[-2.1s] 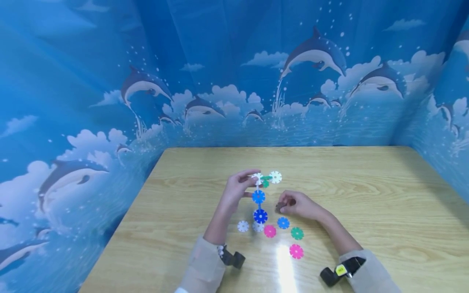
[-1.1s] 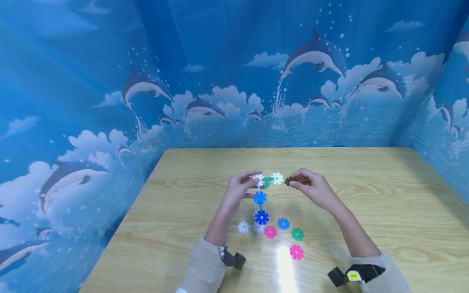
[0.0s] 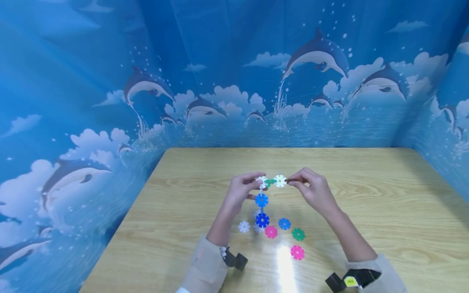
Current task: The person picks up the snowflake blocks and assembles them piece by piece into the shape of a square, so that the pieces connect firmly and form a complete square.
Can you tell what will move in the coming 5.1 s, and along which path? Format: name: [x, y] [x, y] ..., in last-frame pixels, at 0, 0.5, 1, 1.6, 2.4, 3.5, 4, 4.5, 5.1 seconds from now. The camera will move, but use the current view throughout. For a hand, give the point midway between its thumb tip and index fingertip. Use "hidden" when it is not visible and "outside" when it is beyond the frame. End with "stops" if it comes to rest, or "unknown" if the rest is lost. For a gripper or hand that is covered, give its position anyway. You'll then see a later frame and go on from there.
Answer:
blue snowflake block: [284, 224] [284, 224] [284, 224] [284, 224] [284, 224] [289, 219] [300, 185] [300, 179] [299, 179]
right hand: [289, 183] [288, 184] [289, 186] [287, 185] [283, 213] [287, 221] [295, 185] [297, 176] [296, 175]

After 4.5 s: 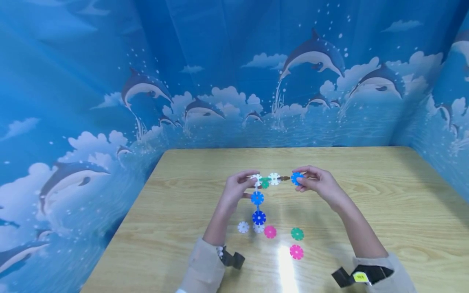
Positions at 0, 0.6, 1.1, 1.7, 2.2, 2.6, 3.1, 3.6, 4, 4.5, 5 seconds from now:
multicolored snowflake block assembly: [257, 198] [258, 198] [260, 199] [259, 199] [259, 199] [262, 198] [263, 186] [268, 189] [273, 205] [271, 203] [263, 196]
brown snowflake block: [284, 178] [286, 179] [285, 177] [285, 178] [285, 179] [285, 174] [269, 155] [263, 158] [258, 176] [252, 174] [242, 170]
blue snowflake block: [298, 178] [296, 179] [295, 176] [295, 177] [295, 178] [294, 172] [276, 148] [267, 150] [258, 167] [251, 165] [240, 161]
left hand: [257, 176] [258, 176] [259, 177] [257, 178] [257, 178] [257, 176] [249, 170] [250, 167] [258, 169] [252, 166] [241, 161]
right hand: [295, 176] [294, 175] [294, 171] [293, 172] [292, 173] [294, 167] [269, 188] [275, 192] [280, 204] [283, 195] [291, 227]

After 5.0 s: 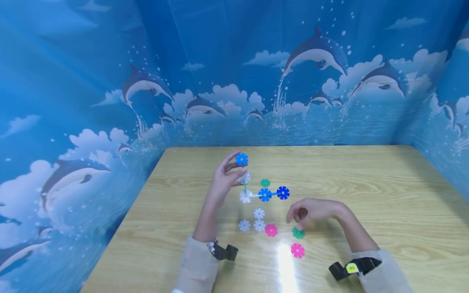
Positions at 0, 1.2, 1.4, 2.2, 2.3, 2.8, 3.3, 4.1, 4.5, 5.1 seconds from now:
multicolored snowflake block assembly: [265, 195] [268, 199] [269, 200] [281, 208] [284, 210] [295, 221] [297, 222] [297, 223] [298, 224] [295, 228]
brown snowflake block: [243, 168] [246, 172] [249, 172] [261, 178] [265, 180] [277, 187] [278, 188] [275, 193] [274, 196] [273, 197]
blue snowflake block: [242, 160] [246, 163] [248, 163] [260, 169] [264, 171] [277, 178] [278, 179] [275, 183] [273, 185] [273, 187]
green snowflake block: [298, 232] [297, 228] [297, 229] [304, 185] [303, 179] [292, 177] [289, 178] [285, 183] [283, 184] [282, 186]
left hand: [242, 160] [246, 162] [248, 163] [262, 170] [266, 172] [279, 179] [280, 180] [273, 180] stops
right hand: [292, 226] [297, 229] [296, 229] [302, 187] [301, 181] [291, 178] [288, 180] [284, 184] [282, 186] [280, 187]

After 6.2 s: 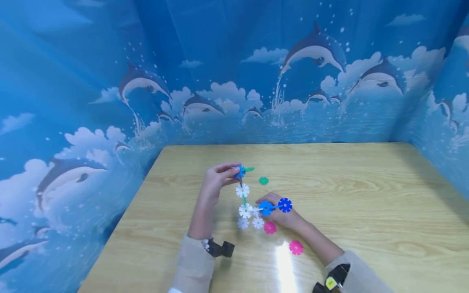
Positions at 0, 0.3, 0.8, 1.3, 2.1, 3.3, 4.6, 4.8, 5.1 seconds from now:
multicolored snowflake block assembly: [265, 208] [268, 210] [270, 212] [274, 215] [284, 221] [284, 222] [272, 213] stops
brown snowflake block: [241, 182] [244, 184] [246, 185] [251, 187] [261, 192] [262, 192] [249, 185] stops
blue snowflake block: [240, 172] [243, 173] [245, 174] [250, 176] [261, 181] [262, 181] [249, 175] stops
green snowflake block: [250, 169] [253, 170] [255, 172] [260, 174] [271, 180] [272, 180] [258, 172] stops
white snowflake block: hidden hidden [262, 208] [278, 183] [282, 180] [282, 180] [266, 172] stops
left hand: [239, 167] [242, 169] [244, 169] [249, 172] [261, 175] [263, 176] [249, 170] stops
right hand: [259, 209] [258, 210] [262, 208] [278, 182] [282, 176] [281, 178] [276, 184] [260, 208] [257, 219]

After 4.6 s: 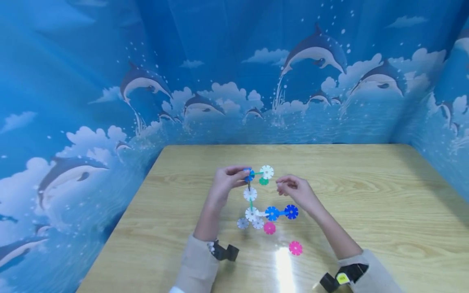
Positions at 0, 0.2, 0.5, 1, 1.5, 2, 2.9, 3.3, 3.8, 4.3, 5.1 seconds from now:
multicolored snowflake block assembly: [272, 213] [271, 212] [273, 214] [273, 214] [273, 214] [276, 218] [278, 220] stops
green snowflake block: [258, 173] [257, 172] [259, 173] [260, 174] [259, 173] [264, 176] stops
white snowflake block: [267, 172] [266, 170] [267, 172] [268, 173] [268, 172] [273, 176] stops
white snowflake block: [258, 223] [258, 223] [258, 223] [263, 214] [275, 191] [288, 174] [287, 175] stops
left hand: [249, 170] [248, 169] [249, 170] [250, 171] [250, 170] [254, 173] [256, 174] stops
right hand: [276, 185] [260, 208] [257, 219] [258, 218] [273, 191] [287, 174] [284, 178] stops

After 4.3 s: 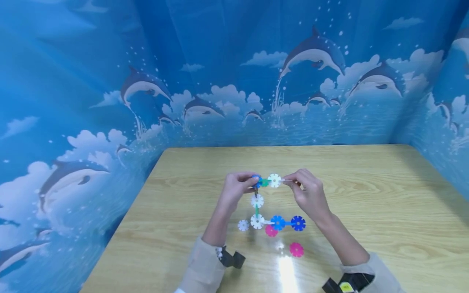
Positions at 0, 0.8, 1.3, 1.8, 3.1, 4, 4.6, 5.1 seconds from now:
pink snowflake block: [271, 230] [271, 230] [271, 230] [271, 230] [290, 181] [292, 177] [294, 177] [296, 178]
left hand: [258, 177] [257, 176] [251, 173] [250, 173] [251, 173] [252, 174] [256, 175] [258, 176]
right hand: [284, 182] [283, 180] [278, 198] [271, 227] [289, 181] [290, 174] stops

